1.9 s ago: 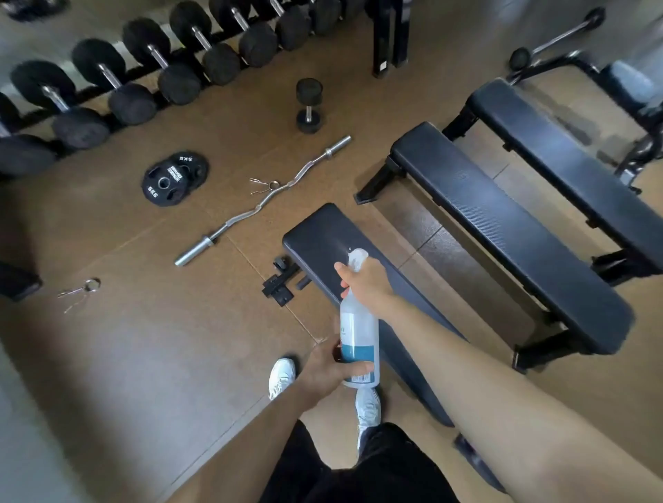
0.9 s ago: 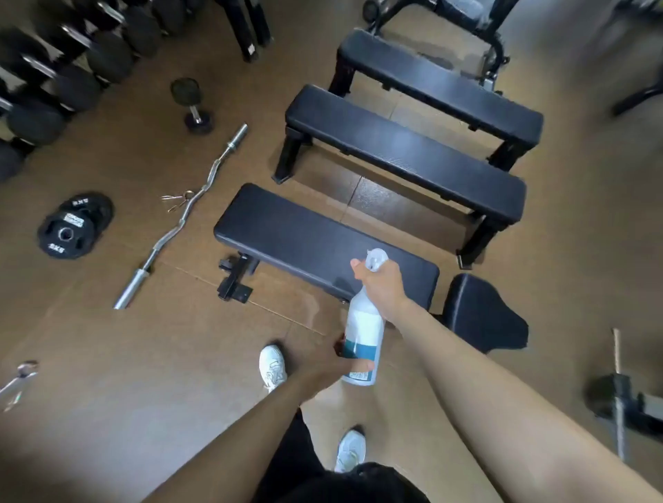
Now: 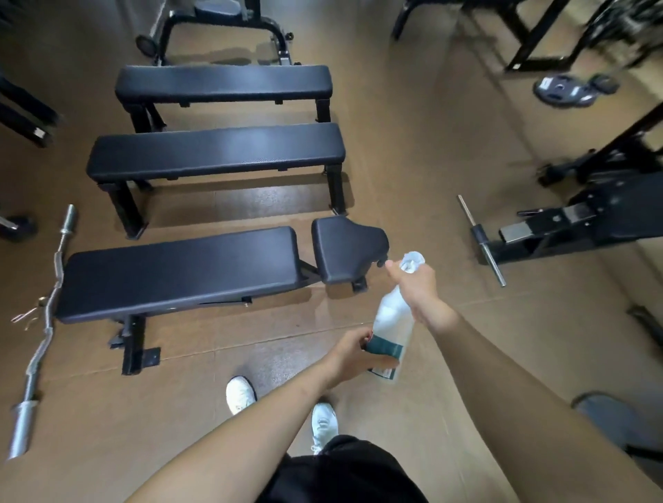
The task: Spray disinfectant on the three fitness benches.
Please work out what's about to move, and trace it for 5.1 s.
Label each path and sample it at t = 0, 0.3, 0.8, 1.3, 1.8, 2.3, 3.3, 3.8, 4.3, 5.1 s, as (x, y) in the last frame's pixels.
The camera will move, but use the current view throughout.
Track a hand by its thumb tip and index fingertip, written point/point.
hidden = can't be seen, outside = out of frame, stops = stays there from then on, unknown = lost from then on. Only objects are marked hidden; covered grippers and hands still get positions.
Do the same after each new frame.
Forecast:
white spray bottle with teal label: (394, 319) (359, 315) (221, 308) (211, 315) (397, 254) (453, 181) (417, 93) (415, 86) (384, 87) (361, 72)
left hand: (389, 366)/(386, 352) (359, 361)/(353, 346) (239, 341)/(234, 330) (240, 343)/(223, 331) (422, 287)/(394, 277) (467, 212)/(448, 204) (409, 79)/(403, 98) (384, 71)/(395, 74) (361, 85)/(364, 87) (343, 64)/(337, 73)
right hand: (388, 264)/(393, 272) (353, 257)/(359, 273) (187, 262)/(201, 264) (162, 272)/(180, 279) (367, 205)/(379, 222) (437, 143)/(442, 148) (418, 97)/(411, 95) (425, 95)/(410, 87) (394, 86)/(381, 87) (365, 70)/(355, 73)

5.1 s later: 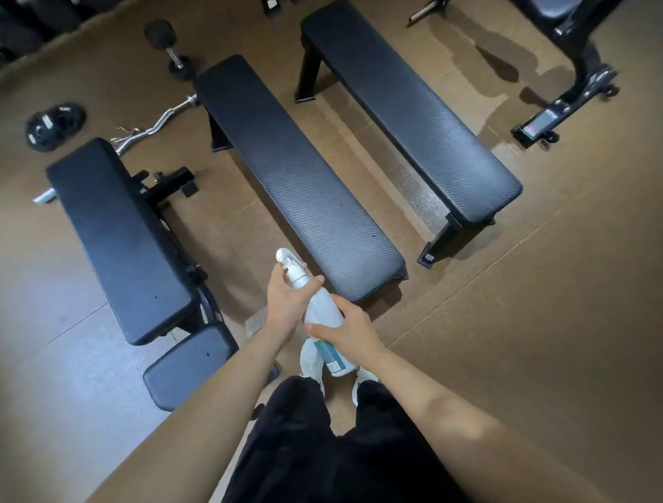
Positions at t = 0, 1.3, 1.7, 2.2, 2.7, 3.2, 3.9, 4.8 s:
white spray bottle with teal label: (322, 314) (179, 141) (148, 88) (145, 75) (179, 105) (272, 182) (371, 290) (576, 269)
left hand: (320, 276)/(303, 273) (171, 114)/(166, 117) (137, 58)/(135, 66) (132, 42)/(132, 53) (162, 71)/(158, 75) (245, 153)/(239, 156) (337, 262)/(326, 267) (547, 241)/(531, 244)
right hand: (305, 326)/(320, 304) (155, 141)/(176, 137) (125, 85)/(144, 80) (126, 75)/(142, 70) (174, 125)/(187, 103) (287, 209)/(290, 188) (400, 324)/(390, 296) (619, 303)/(579, 274)

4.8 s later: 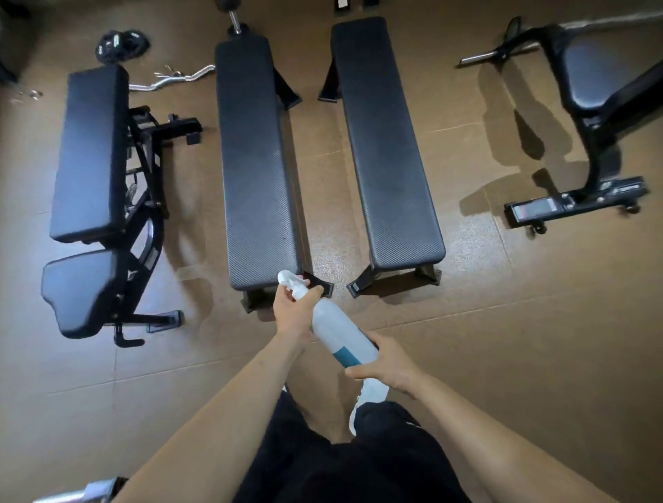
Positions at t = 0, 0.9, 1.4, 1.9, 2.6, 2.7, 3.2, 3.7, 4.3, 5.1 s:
white spray bottle with teal label: (336, 329) (411, 261) (447, 219) (521, 167) (498, 81) (488, 64) (445, 31) outside outside outside
left hand: (321, 290)/(309, 287) (397, 223)/(379, 224) (424, 187)/(411, 191) (498, 132)/(475, 141) (474, 59)/(460, 66) (465, 42)/(451, 49) (420, 13)/(408, 22) outside outside outside
right hand: (343, 375)/(352, 338) (423, 298)/(427, 274) (467, 250)/(462, 229) (559, 196)/(538, 175) (538, 96)/(511, 87) (528, 79)/(501, 75) (480, 40)/(464, 37) outside outside outside

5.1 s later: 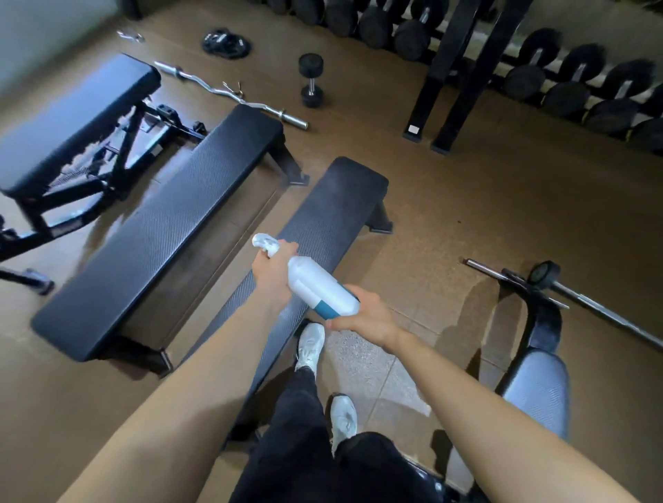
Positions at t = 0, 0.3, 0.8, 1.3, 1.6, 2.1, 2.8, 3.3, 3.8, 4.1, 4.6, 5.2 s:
white spray bottle with teal label: (312, 283) (280, 352) outside outside outside outside outside outside outside outside outside outside
left hand: (297, 247)/(287, 246) (256, 312)/(248, 309) (132, 462)/(131, 452) outside outside outside outside outside outside outside outside outside
right hand: (328, 327)/(333, 297) (303, 409)/(304, 369) outside outside outside outside outside outside outside outside outside outside

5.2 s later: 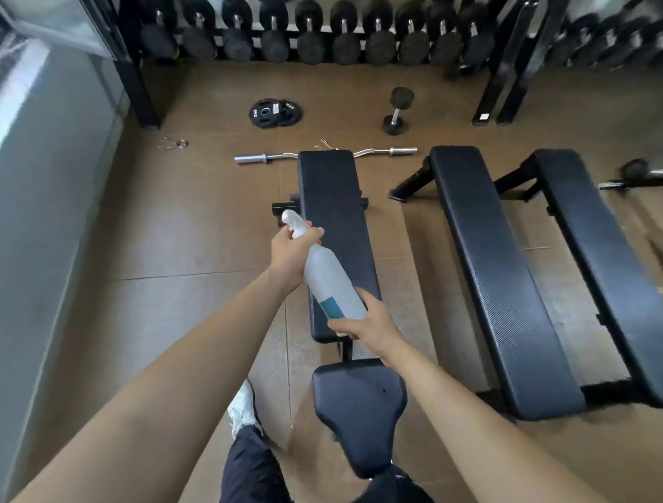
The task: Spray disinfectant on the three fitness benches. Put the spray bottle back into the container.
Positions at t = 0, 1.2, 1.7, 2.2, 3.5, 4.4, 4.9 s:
white spray bottle with teal label: (327, 277) (271, 147) (229, 122) (73, 124) outside outside outside
left hand: (323, 232)/(313, 233) (273, 97)/(268, 98) (224, 56)/(222, 70) (4, 92)/(43, 109) outside outside outside
right hand: (328, 325)/(340, 294) (239, 149)/(260, 141) (195, 123)/(220, 114) (17, 134)/(39, 129) outside outside outside

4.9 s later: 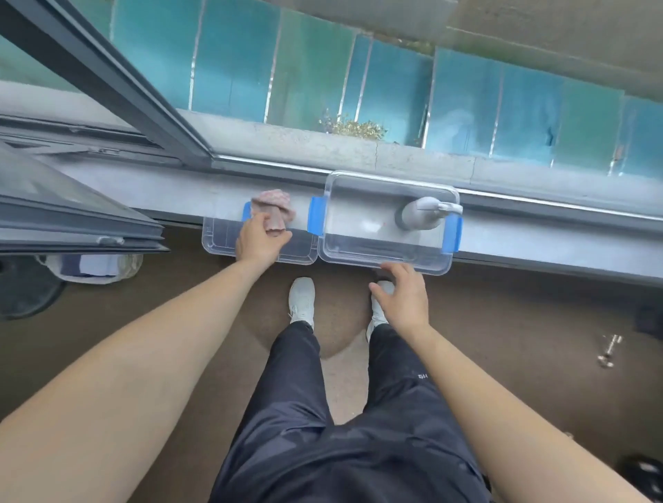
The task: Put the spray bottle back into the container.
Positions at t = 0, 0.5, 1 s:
pink cloth: (273, 208) (287, 219) (344, 247)
left hand: (291, 233)/(272, 220) (277, 215)/(274, 218) (332, 227)/(334, 228)
right hand: (371, 285)/(380, 269) (377, 276)/(392, 263) (354, 251)/(357, 231)

